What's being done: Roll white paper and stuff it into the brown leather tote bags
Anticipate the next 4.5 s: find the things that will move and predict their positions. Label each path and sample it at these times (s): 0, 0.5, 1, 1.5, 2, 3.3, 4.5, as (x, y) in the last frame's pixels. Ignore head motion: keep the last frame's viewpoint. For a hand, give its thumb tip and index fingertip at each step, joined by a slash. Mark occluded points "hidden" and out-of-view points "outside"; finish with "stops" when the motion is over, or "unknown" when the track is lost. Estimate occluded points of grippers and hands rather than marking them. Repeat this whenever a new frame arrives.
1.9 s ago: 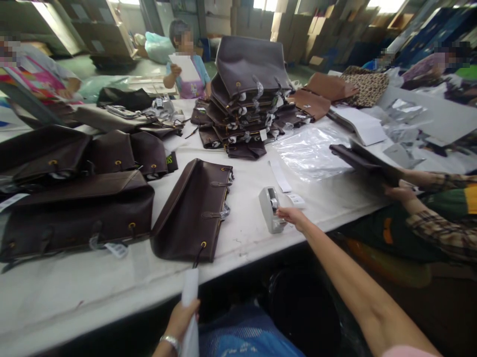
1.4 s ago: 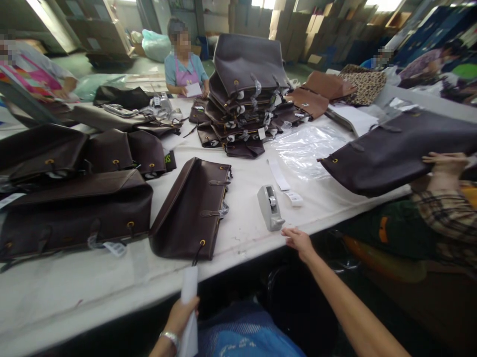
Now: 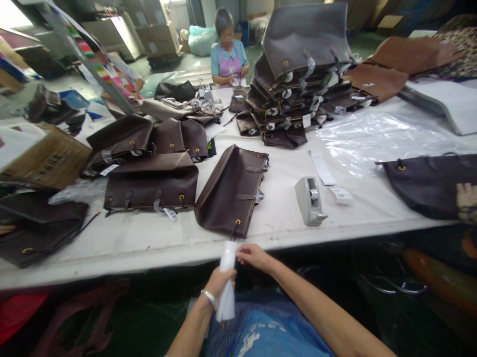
left hand: (237, 272)/(233, 276) (240, 274)/(235, 276) (241, 274)/(237, 277) (240, 269)/(239, 276) (242, 264)/(240, 269) (236, 299)/(236, 301) (234, 300)/(235, 302)
right hand: (235, 256)/(237, 258) (234, 260)/(234, 258) (238, 251)/(236, 258) (241, 263)/(238, 262) (240, 314)/(238, 310) (249, 289)/(250, 298) (326, 227)/(327, 228)

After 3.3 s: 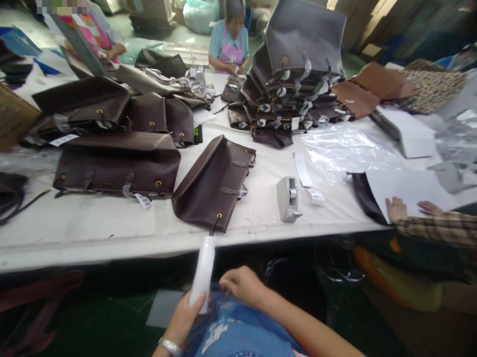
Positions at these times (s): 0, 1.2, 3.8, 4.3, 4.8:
right hand: (223, 281)/(223, 289) (300, 225)/(301, 225) unknown

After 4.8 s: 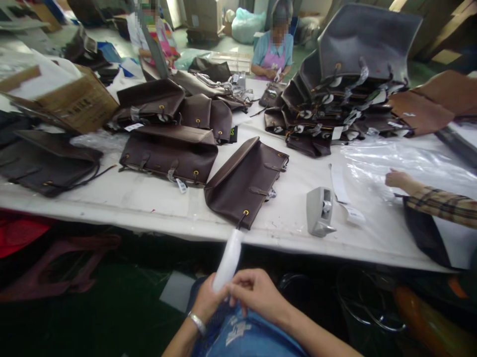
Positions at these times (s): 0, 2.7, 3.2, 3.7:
white paper roll: (227, 264) (227, 262) (210, 250) (179, 229)
dark brown leather tote bag: (247, 182) hidden (241, 176) (244, 200)
left hand: (231, 286)/(226, 281) (232, 279)/(224, 262) unknown

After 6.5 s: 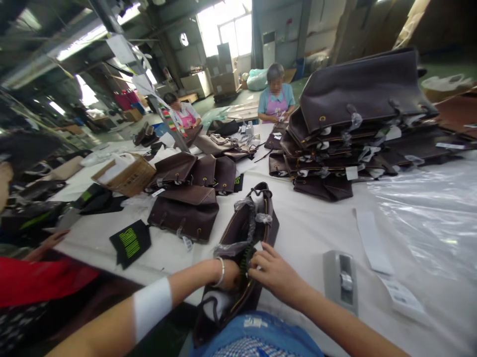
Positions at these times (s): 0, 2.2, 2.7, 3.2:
white paper roll: (216, 302) hidden hidden (226, 302)
dark brown leather tote bag: (242, 256) hidden hidden (253, 255)

